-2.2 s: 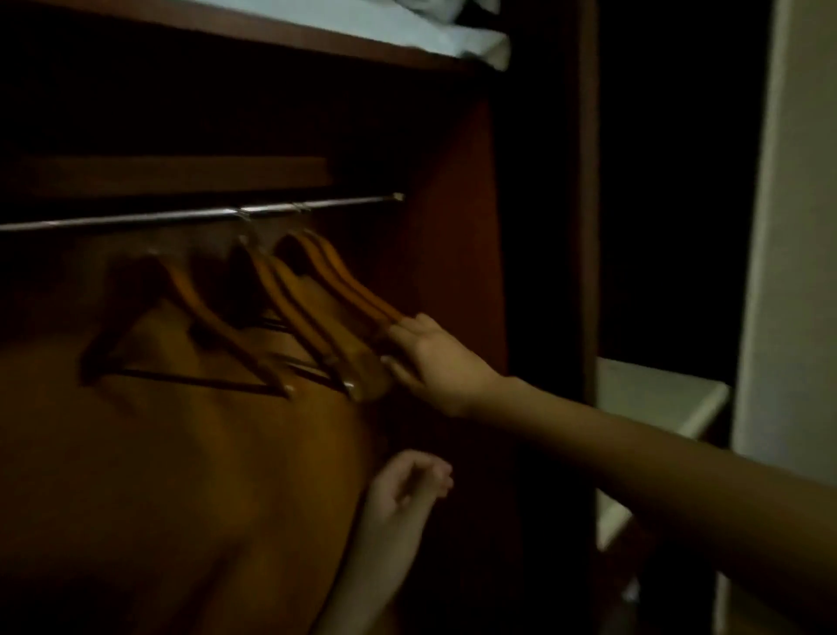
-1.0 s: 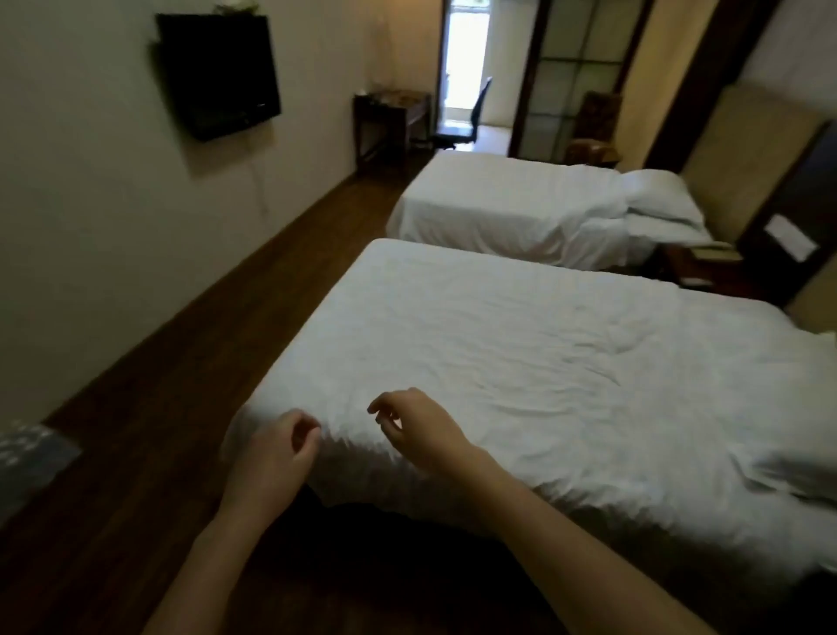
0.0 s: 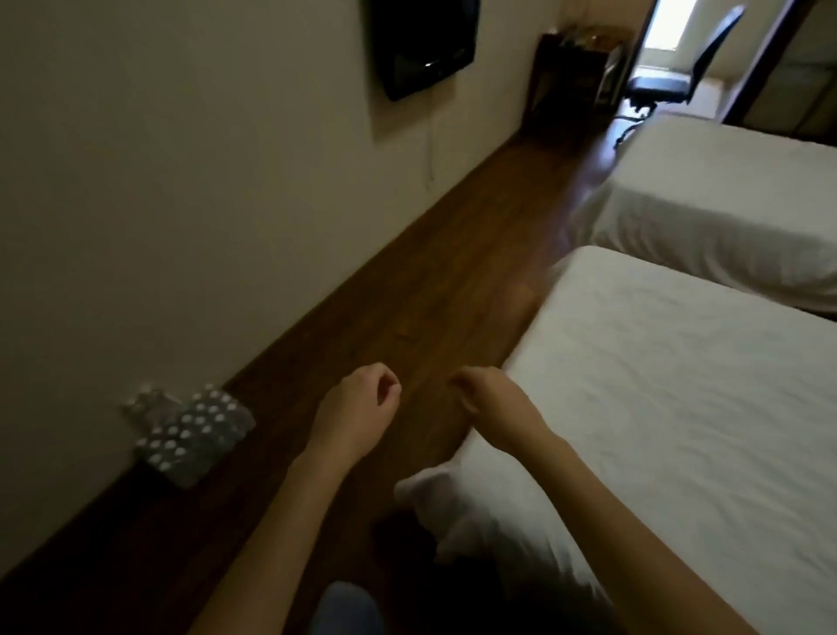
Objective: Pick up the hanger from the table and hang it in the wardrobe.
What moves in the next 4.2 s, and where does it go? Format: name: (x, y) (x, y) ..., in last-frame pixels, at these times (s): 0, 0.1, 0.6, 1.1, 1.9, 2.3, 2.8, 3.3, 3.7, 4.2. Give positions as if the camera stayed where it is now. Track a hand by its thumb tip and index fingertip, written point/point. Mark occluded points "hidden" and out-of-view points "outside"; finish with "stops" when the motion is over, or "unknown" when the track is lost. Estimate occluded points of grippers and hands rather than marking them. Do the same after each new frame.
left hand: (400, 382)/(401, 377) (359, 343)/(360, 340) (346, 168)/(350, 169) (440, 96)/(443, 98) (498, 29)/(500, 30) (566, 23)/(568, 23) (620, 21)/(621, 25) (636, 11)/(637, 16) (648, 18)/(649, 20) (677, 15)/(679, 17)
right hand: (455, 385)/(447, 381) (410, 345)/(404, 340) (369, 192)/(368, 189) (457, 117)/(456, 114) (512, 37)/(510, 37) (570, 30)/(569, 33) (619, 29)/(619, 33) (643, 24)/(644, 27) (661, 26)/(662, 28) (685, 23)/(686, 25)

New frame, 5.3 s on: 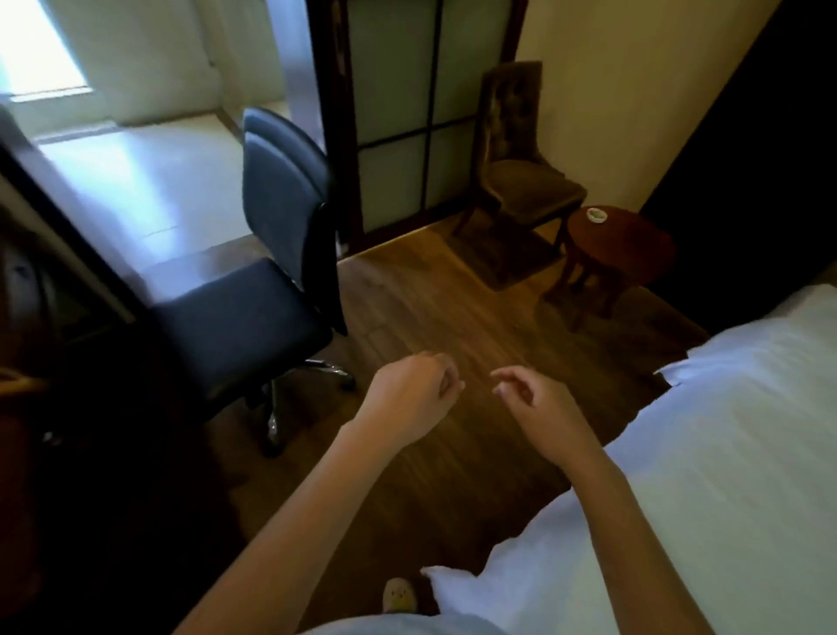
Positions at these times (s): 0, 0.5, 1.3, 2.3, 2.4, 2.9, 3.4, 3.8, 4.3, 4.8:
wide-shouldered orange wooden hanger: (18, 384) (18, 384) (18, 384) outside outside outside outside hidden hidden hidden
left hand: (465, 380)/(459, 377) (145, 431)/(145, 437) outside outside outside outside unknown
right hand: (498, 382)/(490, 372) (215, 410)/(197, 405) outside outside outside outside outside unknown

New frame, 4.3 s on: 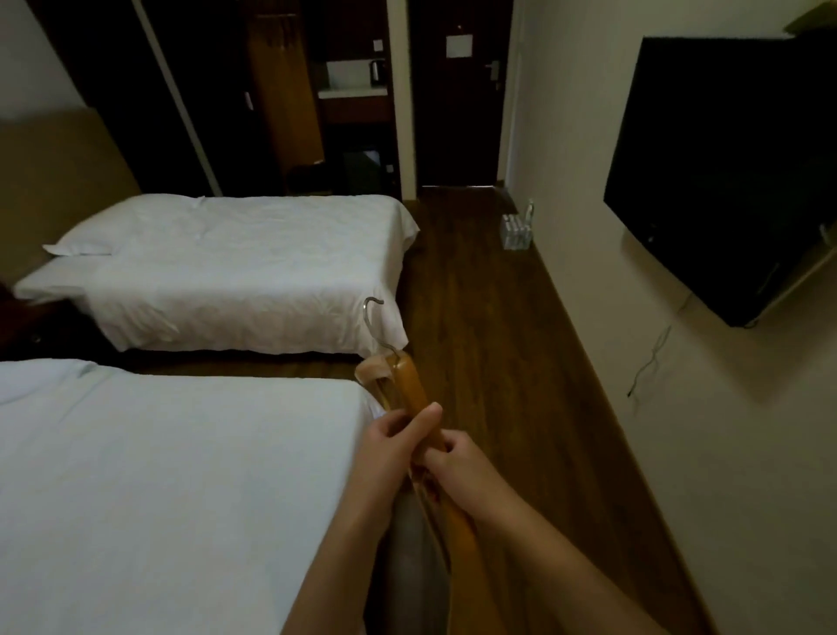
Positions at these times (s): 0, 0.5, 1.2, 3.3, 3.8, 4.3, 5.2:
wide-shouldered orange wooden hanger: (418, 412) (401, 229) (464, 152) hidden hidden (304, 65) (267, 49)
left hand: (438, 407)/(439, 411) (415, 231)/(414, 235) (464, 149)/(465, 153) unknown
right hand: (408, 438)/(398, 460) (410, 253)/(408, 262) (470, 158)/(466, 166) unknown

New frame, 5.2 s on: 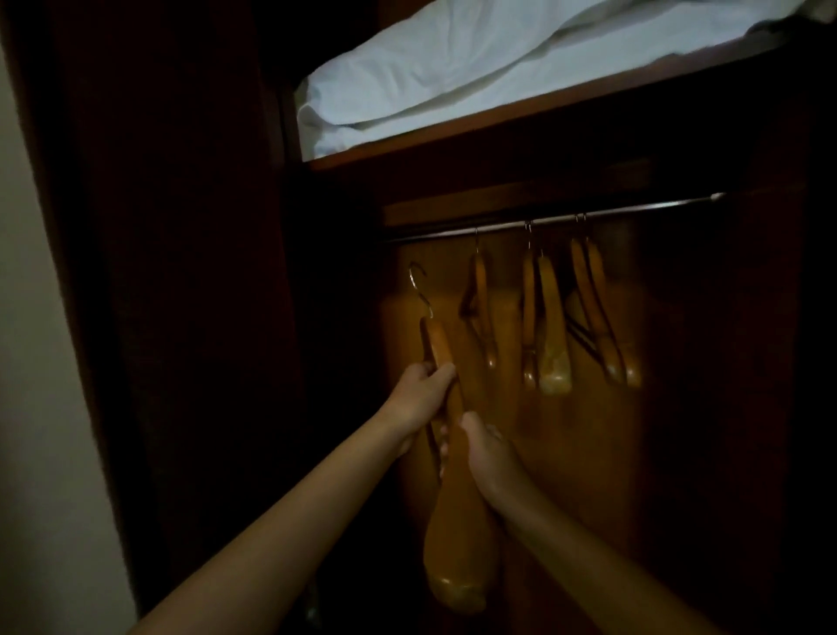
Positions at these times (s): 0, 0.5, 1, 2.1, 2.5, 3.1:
wide-shouldered orange wooden hanger: (451, 419) (427, 310) (434, 309) (454, 327) (466, 329) (488, 330)
slim wooden hanger: (483, 308) (483, 308) (483, 308) (483, 308) (483, 308) (503, 315)
slim wooden hanger: (591, 308) (591, 308) (591, 308) (591, 308) (581, 317) (572, 317)
slim wooden hanger: (608, 308) (608, 308) (608, 308) (614, 315) (605, 319) (595, 319)
left hand: (459, 364)/(466, 386) (436, 269)/(442, 283) (444, 278)/(441, 290) (460, 270)/(457, 271) (464, 275)/(458, 269) (497, 275)/(503, 271)
right hand: (456, 418)/(442, 442) (434, 289)/(416, 303) (441, 291)/(422, 302) (594, 266)/(604, 256) (575, 275)/(587, 254) (573, 276)/(579, 253)

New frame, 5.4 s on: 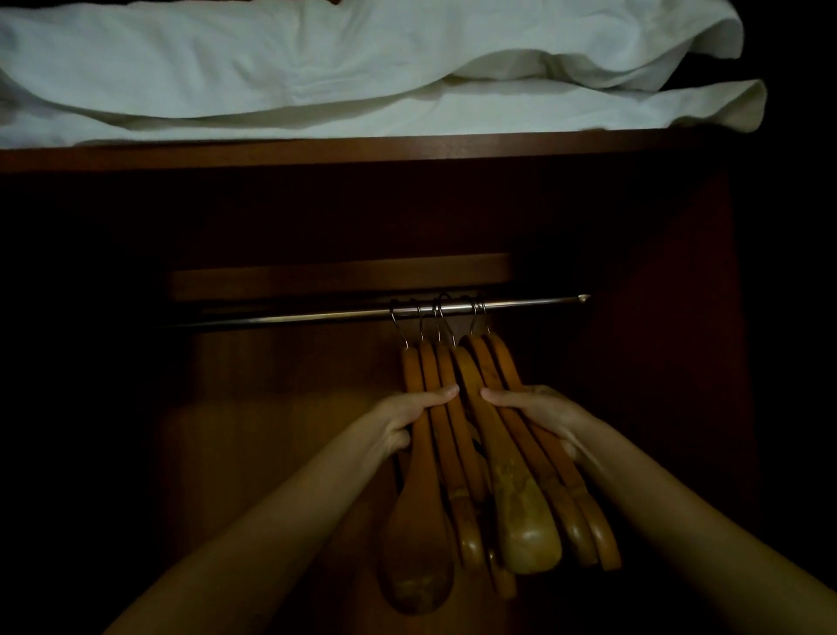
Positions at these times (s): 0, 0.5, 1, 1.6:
right hand: (479, 394)/(483, 395) (475, 401)/(471, 403) (490, 387)/(479, 399) (527, 450)/(537, 401)

